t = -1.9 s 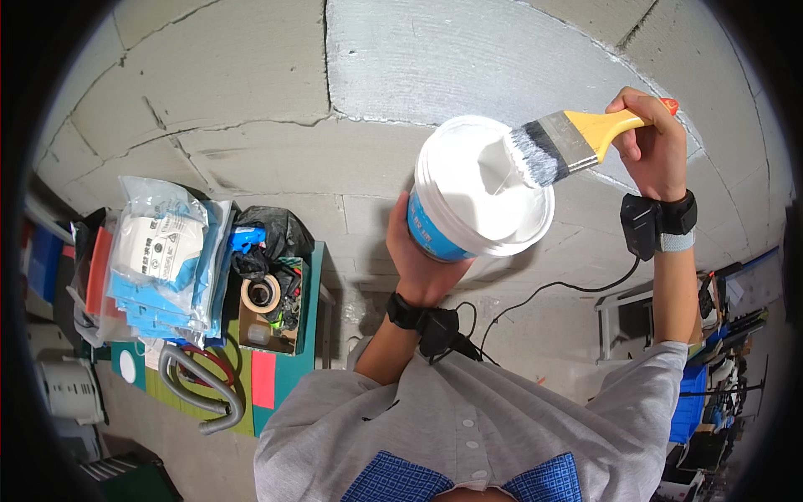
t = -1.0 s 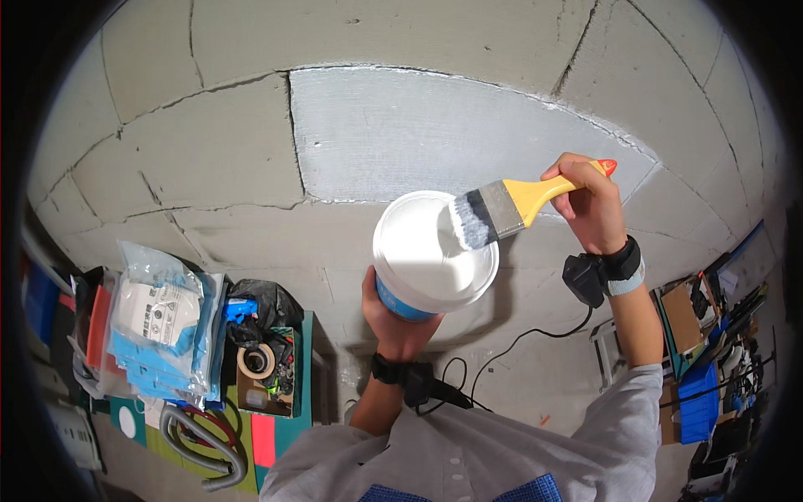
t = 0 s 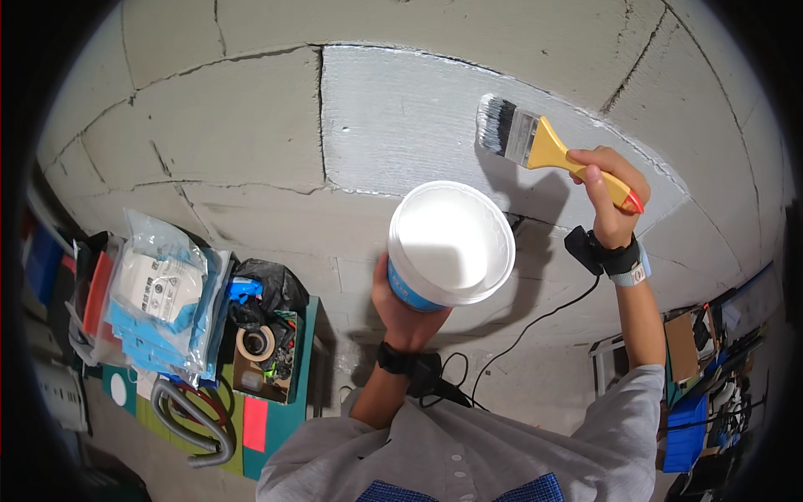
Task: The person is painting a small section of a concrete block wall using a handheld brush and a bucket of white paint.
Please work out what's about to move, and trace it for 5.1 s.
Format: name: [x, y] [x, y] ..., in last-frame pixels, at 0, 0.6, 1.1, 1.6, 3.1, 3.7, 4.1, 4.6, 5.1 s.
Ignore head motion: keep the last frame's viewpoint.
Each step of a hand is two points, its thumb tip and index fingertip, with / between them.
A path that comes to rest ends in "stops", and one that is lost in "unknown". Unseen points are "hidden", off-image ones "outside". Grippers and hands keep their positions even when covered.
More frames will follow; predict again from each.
white paint bucket with blue label: [449, 246] [420, 252] [375, 257] [357, 251] [296, 260] [320, 270] hidden hidden hidden
yellow-handled paintbrush: [543, 147] [592, 179] [531, 158] [498, 158] [575, 199] [483, 182] [572, 221] [472, 215] [542, 238]
left hand: [381, 255]/[423, 228] [361, 263]/[395, 232] [319, 271]/[350, 238] [302, 275]/[343, 246] [263, 287]/[303, 258] [292, 296]/[334, 256] unknown
right hand: [588, 166]/[571, 157] [625, 208]/[615, 193] [560, 192]/[556, 175] [529, 198]/[524, 177] [592, 236]/[593, 219] [493, 232]/[501, 207] [575, 255]/[575, 238] [476, 258]/[477, 237] [535, 267]/[540, 252]

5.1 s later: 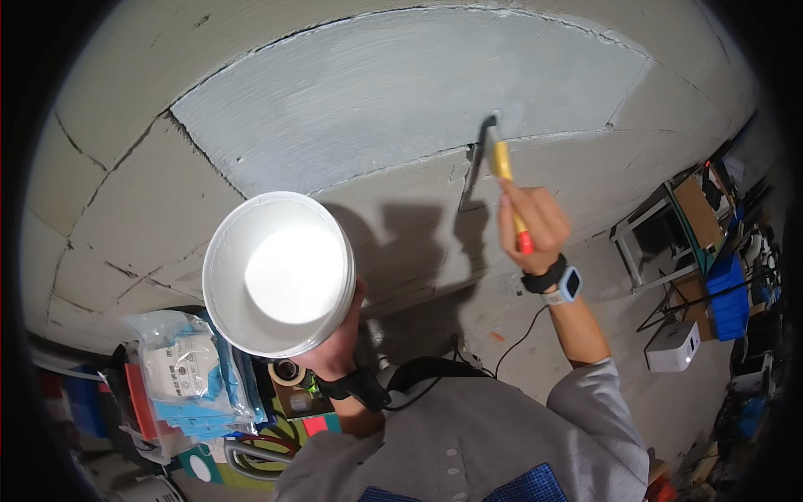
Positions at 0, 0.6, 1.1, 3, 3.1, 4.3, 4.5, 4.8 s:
yellow-handled paintbrush: [502, 162] [550, 144] [411, 147] [351, 79] [346, 79] [582, 74] [625, 84] [544, 82]
right hand: [506, 195]/[505, 178] [562, 176]/[558, 160] [444, 191]/[431, 169] [417, 116]/[395, 100] [410, 113]/[391, 98] [606, 103]/[598, 89] [638, 111]/[634, 99] [558, 119]/[553, 105]

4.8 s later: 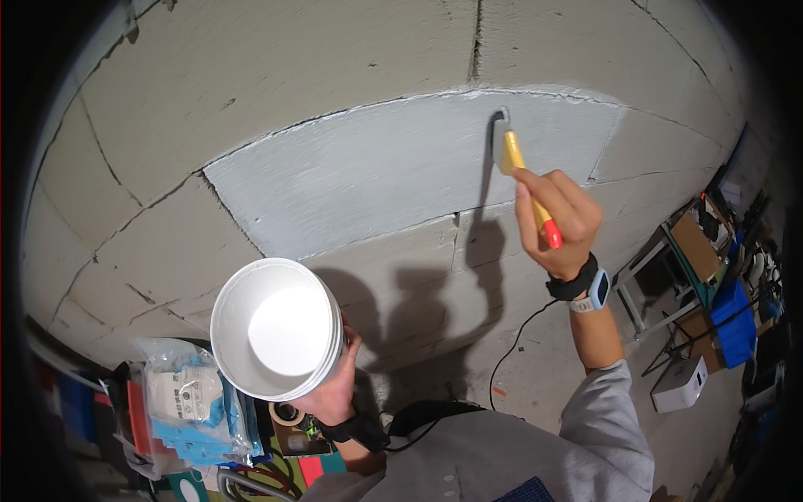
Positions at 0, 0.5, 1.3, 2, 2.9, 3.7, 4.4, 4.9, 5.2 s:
white paint bucket with blue label: [277, 329] [258, 351] [243, 347] [254, 338] [261, 336] [257, 340] [252, 343] [283, 332] [284, 327]
yellow-handled paintbrush: [512, 153] [282, 208] [303, 213] [445, 193] [485, 211] [510, 221] [422, 234] [542, 161] [504, 169]
left hand: [257, 361]/[296, 306] [243, 369]/[263, 332] [229, 371]/[254, 328] [238, 367]/[266, 322] [271, 358]/[278, 320] [237, 365]/[275, 317] [238, 367]/[274, 318] [267, 362]/[290, 323] [264, 358]/[295, 315]
right hand: [525, 186]/[519, 174] [329, 248]/[307, 236] [334, 250]/[318, 237] [462, 226]/[453, 210] [502, 240]/[492, 225] [520, 251]/[513, 236] [448, 266]/[436, 254] [573, 195]/[564, 179] [533, 191]/[526, 177]

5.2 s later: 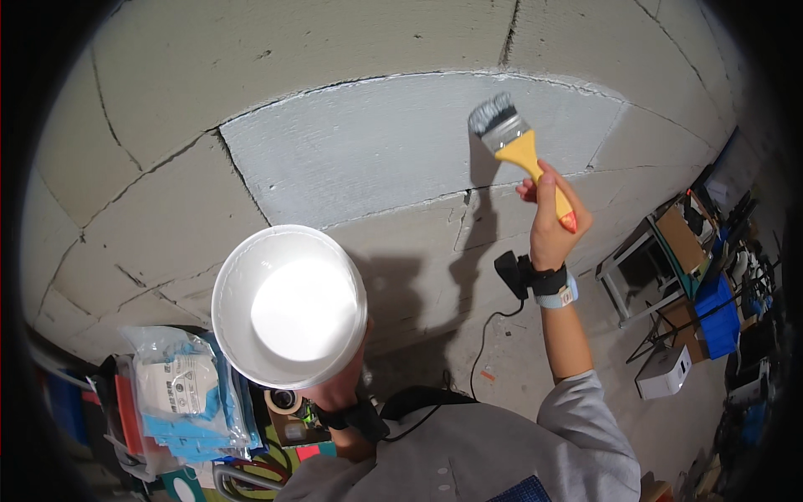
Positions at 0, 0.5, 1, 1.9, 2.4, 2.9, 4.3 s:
white paint bucket with blue label: [290, 307] [277, 296] [287, 292] [275, 290] [275, 280] [274, 277] [265, 283]
yellow-handled paintbrush: [518, 151] [528, 143] [519, 199] [473, 166] [463, 129] [484, 168] [427, 175]
left hand: [270, 341]/[300, 295] [253, 325]/[291, 282] [258, 321]/[299, 279] [250, 315]/[288, 275] [251, 309]/[289, 271] [247, 306]/[289, 266] [236, 316]/[277, 270]
right hand: [545, 172]/[538, 159] [553, 172]/[546, 157] [534, 220]/[529, 209] [500, 196]/[497, 179] [501, 171]/[497, 152] [508, 204]/[502, 185] [454, 203]/[450, 186]

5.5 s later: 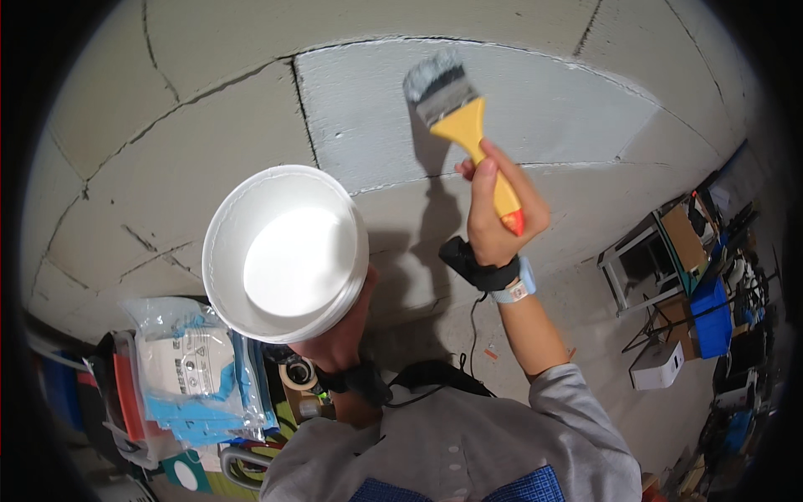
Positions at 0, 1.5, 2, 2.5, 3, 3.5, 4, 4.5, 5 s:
white paint bucket with blue label: [286, 254] [354, 250] [327, 264] [312, 268] [307, 271] [311, 270] [312, 266] [305, 269] [313, 261]
yellow-handled paintbrush: [460, 125] [589, 137] [544, 118] [492, 110] [577, 133] [589, 153] [546, 168] [483, 188] [545, 182]
left hand: [258, 288]/[304, 234] [337, 286]/[379, 222] [312, 303]/[347, 237] [294, 307]/[332, 240] [287, 310]/[327, 246] [295, 309]/[339, 241] [303, 303]/[341, 234] [296, 309]/[336, 236] [299, 299]/[340, 233]
right hand: [484, 164]/[484, 144] [600, 163]/[601, 150] [565, 147]/[565, 132] [527, 148]/[526, 128] [595, 164]/[594, 148] [597, 180]/[596, 167] [561, 192]/[561, 181] [504, 215]/[505, 204] [559, 211]/[558, 198]

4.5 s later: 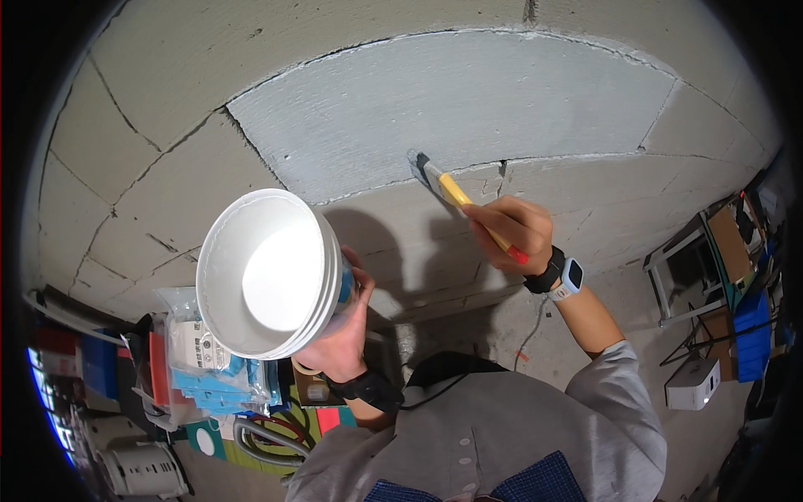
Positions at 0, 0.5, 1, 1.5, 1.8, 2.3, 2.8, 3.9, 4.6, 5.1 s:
white paint bucket with blue label: [272, 274] [280, 266] [276, 270] [288, 257] [294, 255] [301, 259] [308, 263] [233, 297] [266, 258] [288, 248]
yellow-handled paintbrush: [452, 191] [525, 180] [566, 154] [541, 141] [575, 143] [606, 130] [604, 105] [416, 86] [574, 183] [573, 162]
left hand: [260, 307]/[306, 244] [264, 298]/[310, 240] [261, 301]/[304, 242] [273, 288]/[319, 231] [279, 289]/[325, 231] unknown
right hand: [481, 219]/[474, 207] [546, 213]/[539, 198] [584, 184]/[582, 170] [563, 175]/[560, 160] [593, 176]/[589, 161] [621, 162]/[619, 149] [624, 138]/[622, 124] [465, 126]/[461, 101] [599, 195]/[595, 185] [591, 182]/[590, 170]

